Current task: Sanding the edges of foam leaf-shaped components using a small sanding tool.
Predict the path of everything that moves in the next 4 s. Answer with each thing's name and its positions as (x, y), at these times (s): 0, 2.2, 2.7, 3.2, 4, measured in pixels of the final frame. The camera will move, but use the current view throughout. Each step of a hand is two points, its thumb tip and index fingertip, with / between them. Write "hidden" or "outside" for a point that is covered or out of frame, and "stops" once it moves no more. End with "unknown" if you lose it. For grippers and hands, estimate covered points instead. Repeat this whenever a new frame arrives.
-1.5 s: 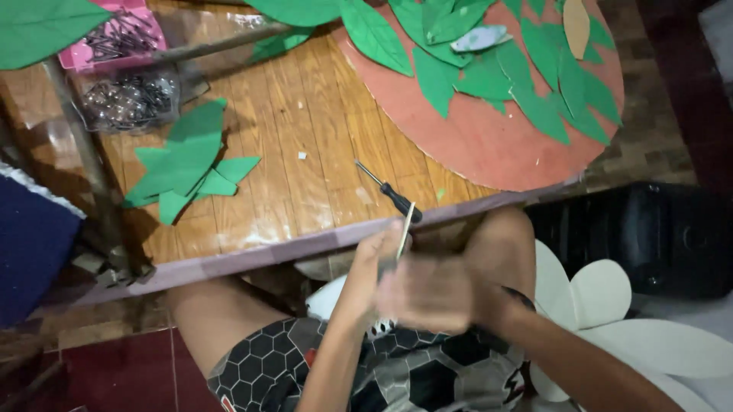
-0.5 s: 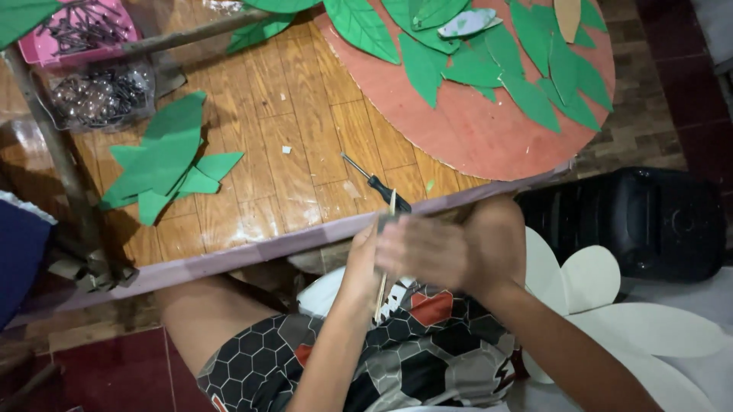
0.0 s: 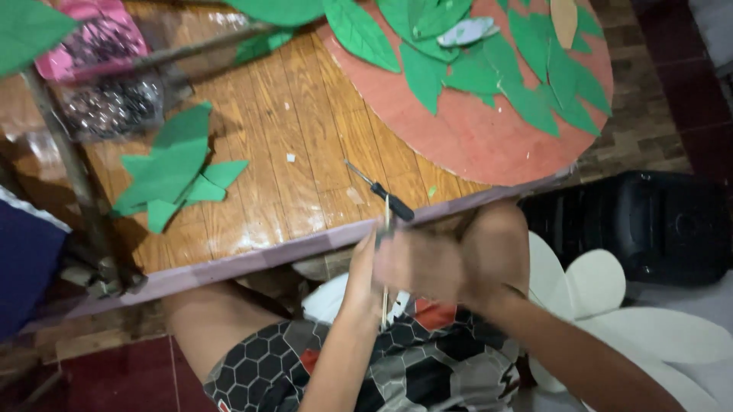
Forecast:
green foam leaf with tan backing: (386, 263) (413, 278) (410, 278) (417, 285) (387, 276)
dark folded sandpaper: (384, 232) (411, 238) (399, 264) (428, 210) (504, 161)
left hand: (381, 219)/(393, 238) (415, 230)/(438, 233) (409, 233)/(428, 247) (418, 228)/(431, 256) (390, 224)/(401, 261)
right hand: (395, 274)/(388, 273) (435, 245)/(435, 242) (433, 270)/(426, 266) (442, 250)/(422, 221) (511, 179)/(500, 148)

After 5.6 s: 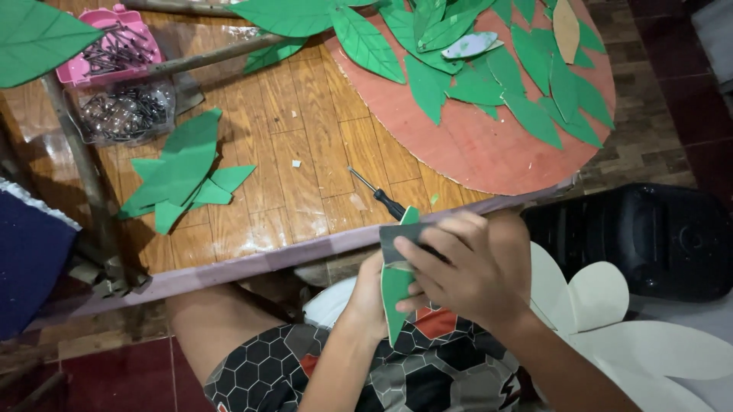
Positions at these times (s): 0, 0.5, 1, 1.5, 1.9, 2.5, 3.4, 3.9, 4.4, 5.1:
green foam leaf with tan backing: (399, 278) (416, 242) (427, 219) (428, 230) (418, 230) (424, 233) (410, 231) (414, 224) (403, 226) (395, 228)
dark folded sandpaper: (403, 241) (432, 202) (407, 231) (480, 172) (430, 219) (489, 168) (421, 180) (452, 152) (382, 247) (454, 192)
left hand: (384, 232)/(421, 248) (415, 259)/(422, 215) (422, 265)/(429, 248) (420, 268)/(432, 224) (417, 264)/(426, 221) (412, 269)/(427, 229) (416, 271)/(425, 237) (413, 266)/(418, 228) (403, 267)/(406, 239) (396, 260)/(398, 220)
right hand: (411, 264)/(401, 239) (442, 234)/(426, 195) (431, 248)/(415, 219) (470, 201)/(476, 176) (441, 240)/(447, 204) (496, 195)/(493, 168) (437, 216)/(414, 190) (429, 236)/(431, 185) (409, 254)/(386, 237) (470, 223)/(456, 188)

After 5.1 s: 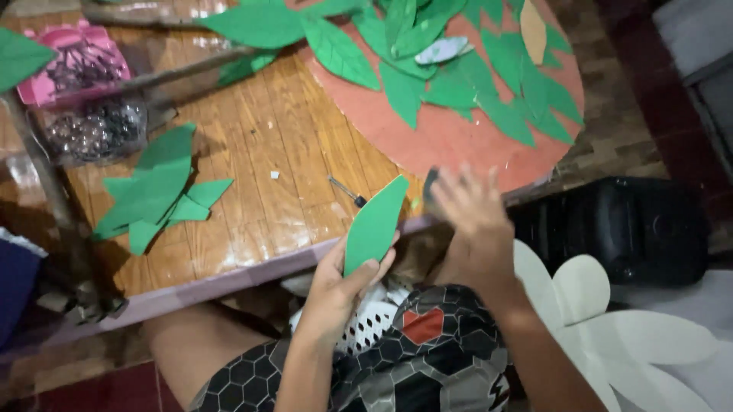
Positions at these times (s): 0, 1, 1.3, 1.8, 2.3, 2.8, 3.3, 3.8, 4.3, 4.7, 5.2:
green foam leaf with tan backing: (374, 228) (385, 222) (383, 231) (380, 234) (330, 206) (332, 217) (326, 219) (334, 244) (343, 243) (355, 251) (359, 244)
dark folded sandpaper: (432, 189) (434, 197) (447, 134) (403, 223) (415, 192) (366, 285) (394, 287) (390, 214) (371, 253) (388, 231) (378, 238)
left hand: (377, 260)/(377, 219) (374, 247)/(387, 223) (372, 255)/(384, 229) (373, 261)/(379, 226) (332, 227)/(328, 206) (330, 240)/(332, 219) (333, 244)/(331, 228) (332, 239)/(330, 200) (339, 247)/(338, 212) (355, 259)/(370, 248) (353, 256)/(373, 233)
right hand: (449, 219)/(433, 185) (454, 194)/(446, 179) (466, 181)/(449, 140) (434, 204)/(419, 200) (427, 203)/(409, 188) (405, 262)/(366, 266) (419, 294)/(396, 284) (421, 235)/(384, 214) (395, 259)/(386, 248) (405, 233)/(404, 201) (402, 234)/(388, 217)

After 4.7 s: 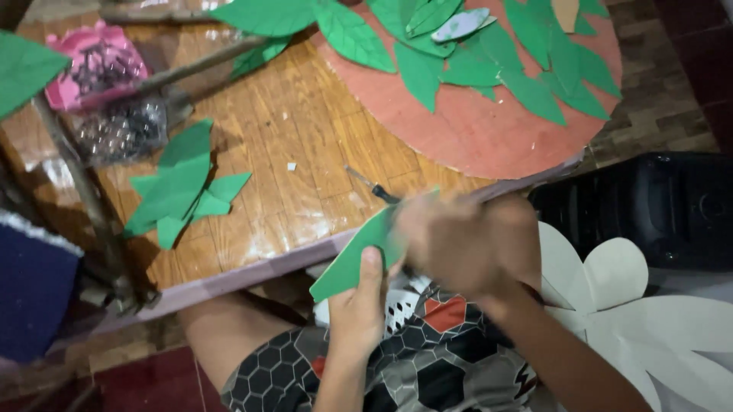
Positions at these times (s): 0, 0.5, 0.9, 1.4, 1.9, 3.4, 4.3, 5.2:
green foam leaf with tan backing: (366, 247) (369, 241) (359, 240) (336, 251) (414, 248) (420, 226) (409, 258) (409, 284)
dark folded sandpaper: (399, 225) (387, 233) (412, 216) (420, 160) hidden (453, 230) (434, 251) (388, 246)
left hand: (366, 255)/(383, 244) (363, 252)/(384, 228) (348, 248)/(365, 225) (333, 261)/(345, 245) (411, 272)/(431, 257) (376, 267)/(388, 257) (379, 263)/(392, 284) (383, 262)/(404, 278)
right hand: (417, 227)/(413, 195) (412, 228)/(397, 212) (427, 224)/(420, 215) (458, 220)/(457, 208) (445, 224)/(426, 210) (465, 186)/(446, 185) (435, 198)/(415, 206) (400, 217)/(390, 231)

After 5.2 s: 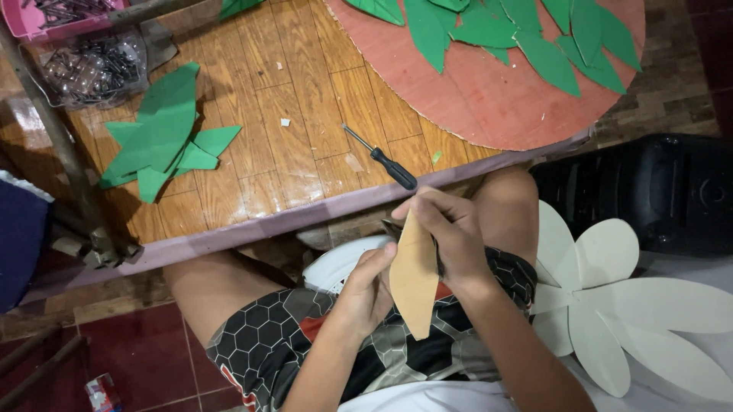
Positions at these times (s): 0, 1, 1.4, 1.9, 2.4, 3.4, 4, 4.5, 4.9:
green foam leaf with tan backing: (413, 270) (411, 242) (406, 251) (380, 212) (343, 199) (351, 208) (363, 202) (359, 226) (357, 224)
dark folded sandpaper: (395, 230) (433, 198) (431, 195) (431, 187) (370, 195) (394, 183) (388, 204) (394, 197) (390, 214)
left hand: (387, 244)/(408, 261) (387, 186)/(426, 193) (397, 204)/(416, 203) (407, 214)/(399, 197) (372, 207)/(364, 176) (343, 194)/(361, 210) (355, 193)/(366, 208) (351, 188)/(362, 213) (347, 184)/(359, 211)
right hand: (411, 200)/(398, 214) (397, 183)/(394, 161) (408, 178)/(408, 166) (413, 179)/(414, 171) (383, 211)/(379, 191) (378, 185)/(380, 167) (376, 195)/(372, 191) (377, 192)/(375, 188) (372, 208)/(369, 205)

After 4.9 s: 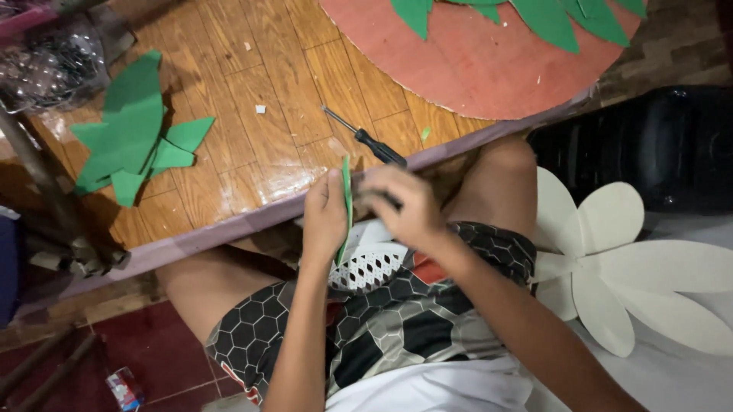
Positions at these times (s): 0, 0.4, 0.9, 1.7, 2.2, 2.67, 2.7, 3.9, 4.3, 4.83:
green foam leaf with tan backing: (347, 211) (345, 208) (337, 207) (335, 204) (341, 204) (335, 205) (334, 205) (350, 216) (354, 213) (367, 194)
dark folded sandpaper: (380, 198) (378, 206) (373, 223) (371, 216) (366, 204) (365, 224) (367, 233) (367, 201) (364, 203) (399, 169)
left hand: (333, 168)/(348, 196) (329, 165)/(344, 192) (321, 164)/(334, 189) (322, 161)/(340, 177) (328, 159)/(345, 179) (333, 162)/(337, 184) (332, 161)/(336, 184) (341, 162)/(358, 169) (334, 168)/(356, 169) (345, 182)/(373, 208)
right hand: (361, 192)/(357, 189) (357, 200)/(355, 198) (352, 216)/(346, 216) (351, 214)/(348, 209) (350, 202)/(346, 196) (343, 221)/(342, 216) (343, 226)/(342, 222) (346, 199)/(348, 190) (351, 192)/(348, 192) (384, 159)/(386, 153)

